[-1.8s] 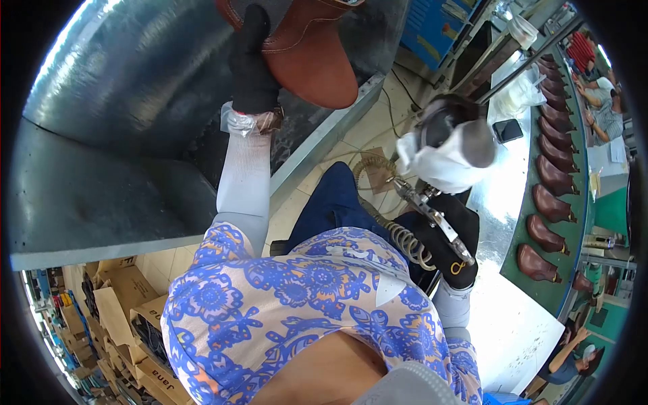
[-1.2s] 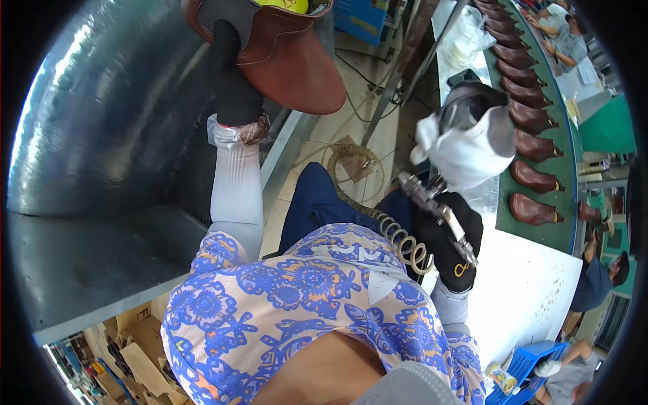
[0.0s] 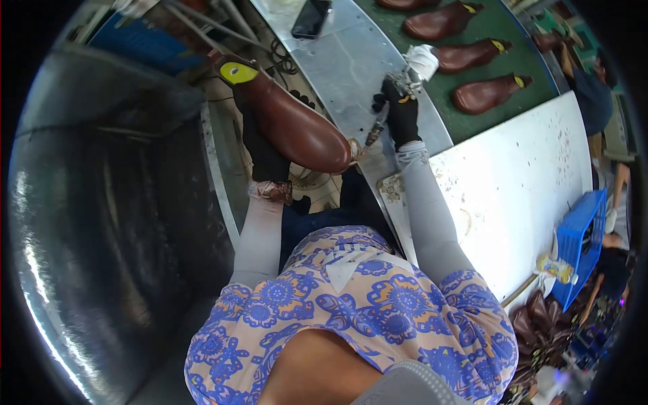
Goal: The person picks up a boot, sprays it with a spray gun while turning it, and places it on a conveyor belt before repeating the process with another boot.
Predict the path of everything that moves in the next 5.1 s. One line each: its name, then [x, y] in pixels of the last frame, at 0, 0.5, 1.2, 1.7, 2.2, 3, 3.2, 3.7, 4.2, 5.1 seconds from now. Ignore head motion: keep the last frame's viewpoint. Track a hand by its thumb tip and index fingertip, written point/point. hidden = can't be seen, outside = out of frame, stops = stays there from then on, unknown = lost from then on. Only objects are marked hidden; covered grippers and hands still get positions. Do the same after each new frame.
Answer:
brown leather ankle boot: [289, 119] [421, 159] [564, 152] stops
brown leather ankle boot: [488, 94] [488, 94] [488, 94] [489, 98] [501, 80] [143, 208] [123, 211] [116, 213] [114, 215] [118, 251]
spray gun with cloth-wrapped cup and coiled hose: [405, 86] [413, 82] [413, 82] [413, 82] [407, 84] [398, 88] [350, 91] [185, 252] [205, 233] [102, 233]
left hand: [246, 113]/[274, 95] [394, 154]/[402, 143] [397, 164]/[405, 137] [371, 170]/[366, 139] [408, 159]/[403, 99] [126, 228]/[116, 215] [116, 235]/[104, 217] [111, 245]/[98, 222] [108, 250]/[94, 222] [117, 299]/[102, 256]
right hand: [385, 86]/[386, 84] [436, 173]/[466, 136] [585, 135]/[589, 147] [504, 81]/[503, 75] [520, 142]/[547, 105] [379, 82]/[379, 86] [334, 126]/[328, 120] [222, 293]/[226, 284] [241, 280]/[234, 272] [123, 265]/[129, 249]

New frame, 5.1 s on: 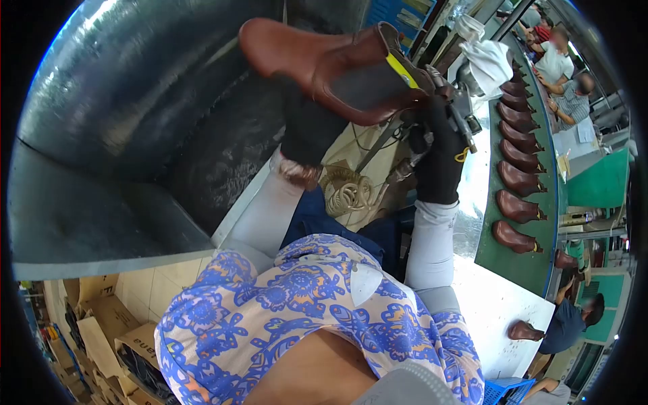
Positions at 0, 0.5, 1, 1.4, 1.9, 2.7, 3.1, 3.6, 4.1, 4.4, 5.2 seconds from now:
brown leather ankle boot: [334, 69] [334, 126] [275, 43] [287, 41] [294, 37] [261, 23] [266, 43] [282, 55] [276, 44] [283, 46] [317, 43]
spray gun with cloth-wrapped cup and coiled hose: [464, 89] [427, 29] [403, 134] [413, 130] [415, 137] [430, 126] [423, 97] [433, 102] [399, 132] [407, 136] [431, 160]
left hand: [290, 69]/[340, 53] [366, 110]/[380, 96] [248, 27]/[258, 12] [253, 27]/[264, 14] [248, 19]/[264, 5] [235, 26]/[245, 11] [237, 25]/[257, 8] [247, 27]/[269, 13] [241, 14]/[260, 2] [248, 14]/[266, 2] [278, 14]/[297, 3]
right hand: [440, 99]/[430, 99] [416, 51]/[408, 54] [385, 154]/[377, 158] [381, 161]/[381, 153] [386, 165]/[382, 171] [389, 163]/[389, 148] [410, 127]/[404, 131] [417, 131]/[417, 127] [388, 169]/[398, 151] [391, 170]/[404, 153] [408, 188]/[416, 172]

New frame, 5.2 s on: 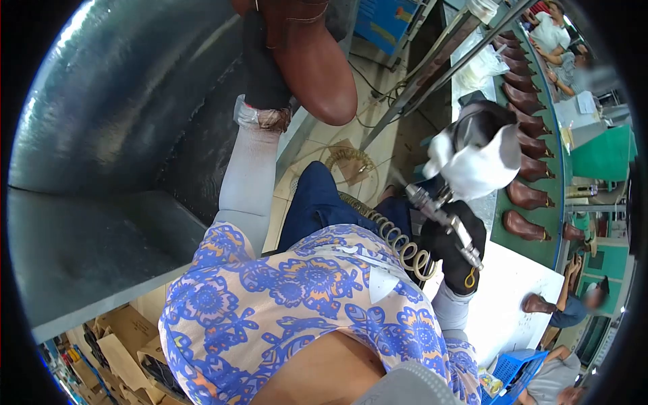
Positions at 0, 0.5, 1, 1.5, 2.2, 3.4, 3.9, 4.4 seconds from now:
brown leather ankle boot: [309, 56] [373, 85] [468, 185] [532, 310] [544, 318] hidden hidden hidden
brown leather ankle boot: [524, 227] [524, 227] [524, 227] [524, 227] [524, 227] [355, 77] [334, 26] [337, 27]
spray gun with cloth-wrapped cup and coiled hose: [451, 194] [508, 182] [501, 182] [501, 182] [501, 182] [491, 176] [455, 125] [438, 119]
left hand: [256, 29]/[277, 9] [345, 64]/[368, 54] [467, 164]/[474, 166] [512, 263]/[507, 264] [496, 219]/[495, 217] [392, 65]/[390, 52] [359, 16]/outside [362, 17]/outside
right hand: [430, 236]/[437, 215] [496, 170]/[495, 172] [493, 193]/[494, 195] [535, 308]/[536, 312] [538, 227]/[542, 212] [480, 165]/[478, 165] [441, 152]/[432, 147] [415, 156]/[411, 155]

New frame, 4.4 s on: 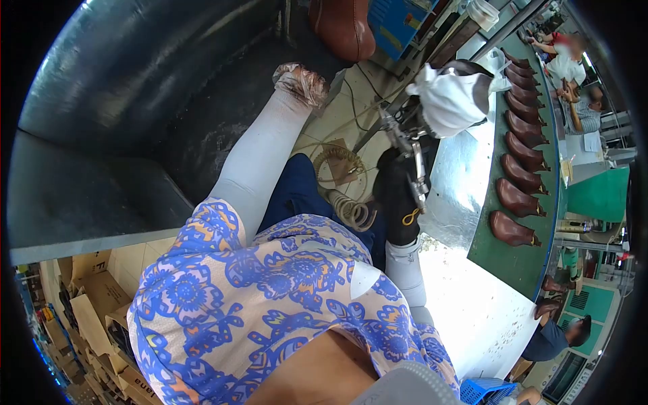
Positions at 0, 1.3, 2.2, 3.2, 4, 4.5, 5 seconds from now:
brown leather ankle boot: [342, 28] [346, 29] [330, 44] [295, 19] [289, 4] [283, 3] [276, 25]
spray gun with cloth-wrapped cup and coiled hose: [423, 130] [446, 141] [473, 73] [391, 111] [421, 128] [437, 118] [456, 86]
left hand: [362, 20]/outside [370, 21]/outside [334, 52]/[319, 41] [262, 10]/[275, 5] outside outside outside
right hand: [387, 160]/[385, 159] [406, 174]/[411, 157] [445, 76]/[433, 72] [355, 140]/[354, 139] [373, 150]/[381, 126] [384, 152]/[384, 130] [427, 103]/[416, 108]

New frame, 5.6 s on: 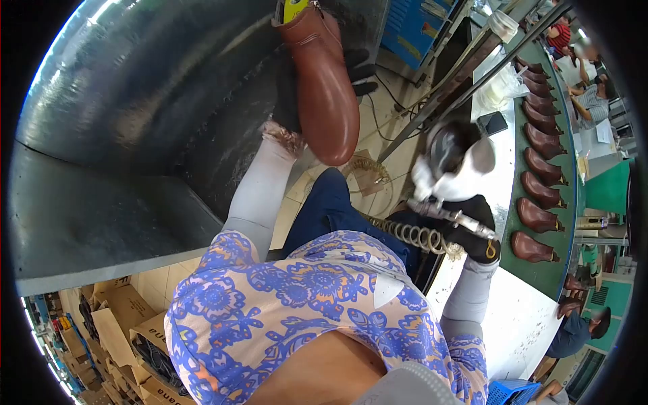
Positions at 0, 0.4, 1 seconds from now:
brown leather ankle boot: [322, 86] [311, 56] [297, 59]
spray gun with cloth-wrapped cup and coiled hose: [446, 197] [432, 181] [447, 194]
left hand: [311, 65]/[331, 57] [267, 36]/[293, 23] [248, 38]/[275, 18]
right hand: [448, 229]/[452, 208] [425, 219]/[431, 197] [421, 236]/[429, 220]

